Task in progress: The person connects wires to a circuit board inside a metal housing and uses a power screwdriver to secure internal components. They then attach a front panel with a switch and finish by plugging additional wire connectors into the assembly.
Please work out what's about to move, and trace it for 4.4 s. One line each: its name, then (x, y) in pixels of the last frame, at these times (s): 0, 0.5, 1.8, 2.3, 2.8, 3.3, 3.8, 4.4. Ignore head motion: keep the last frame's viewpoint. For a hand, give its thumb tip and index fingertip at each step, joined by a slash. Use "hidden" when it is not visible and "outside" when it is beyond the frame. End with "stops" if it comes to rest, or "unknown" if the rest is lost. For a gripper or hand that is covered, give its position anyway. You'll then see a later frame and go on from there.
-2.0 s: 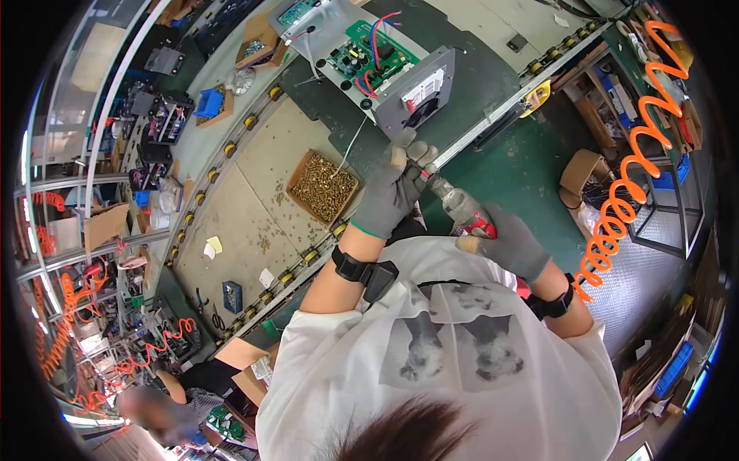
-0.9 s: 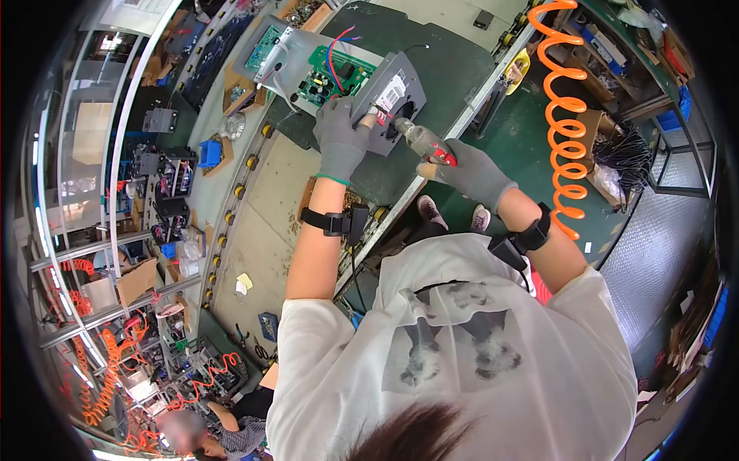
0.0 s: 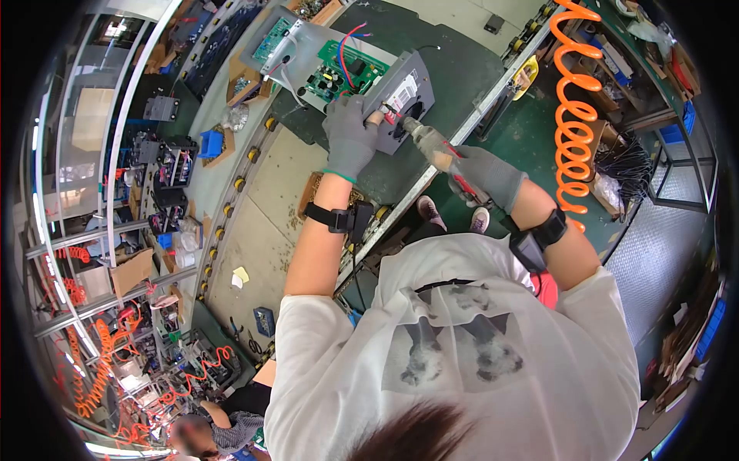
red and silver power screwdriver: (440, 153) (436, 145) (544, 130) (526, 90) (517, 95) stops
gray cable with white connector: (330, 163) (330, 163) (330, 163) (330, 163) (330, 163) (330, 163) (283, 136) (258, 122)
black wire with white connector: (427, 46) (427, 46) (427, 46) (427, 46) (427, 46) (427, 46) (386, 48) (376, 65)
left hand: (380, 116)/(363, 101) (376, 117)/(362, 102) (385, 104)/(364, 105) (383, 110)/(366, 108) (304, 138)/(311, 139) (321, 152)/(331, 143) (312, 144)/(321, 138) (312, 124)/(324, 121)
right hand: (434, 154)/(445, 170) (421, 152)/(446, 173) (543, 139)/(555, 136) (524, 99)/(531, 95) (477, 63)/(483, 63) (379, 31)/(375, 40) (357, 33)/(353, 42) (361, 65)/(359, 66)

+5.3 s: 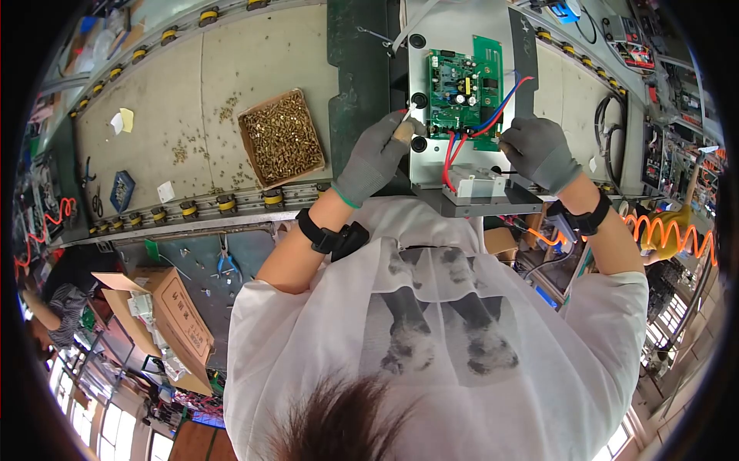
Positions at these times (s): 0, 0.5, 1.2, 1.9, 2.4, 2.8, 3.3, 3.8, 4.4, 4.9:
red and blue wire pair: (503, 105) (503, 105) (503, 105) (503, 105) (537, 139) (550, 172) (542, 146) (474, 172) (422, 175) (414, 175)
gray cable with white connector: (405, 115) (377, 106) (346, 149) (370, 150) (339, 149) stops
left hand: (409, 130)/(419, 129) (387, 116)/(399, 119) (339, 106)/(356, 108) (340, 119)/(336, 113) (432, 163)/(427, 152) (417, 147)/(414, 144) (411, 141)/(411, 149) (453, 182)/(456, 160) (400, 178)/(397, 172) (412, 183)/(413, 165)
right hand: (509, 146)/(512, 146) (508, 144)/(505, 140) (449, 223)/(454, 211) (524, 142)/(535, 149) (609, 116)/(577, 116) (571, 178)/(575, 175) (562, 168)/(560, 164) (510, 176)/(507, 172) (442, 191)/(426, 170) (421, 180)/(427, 173)

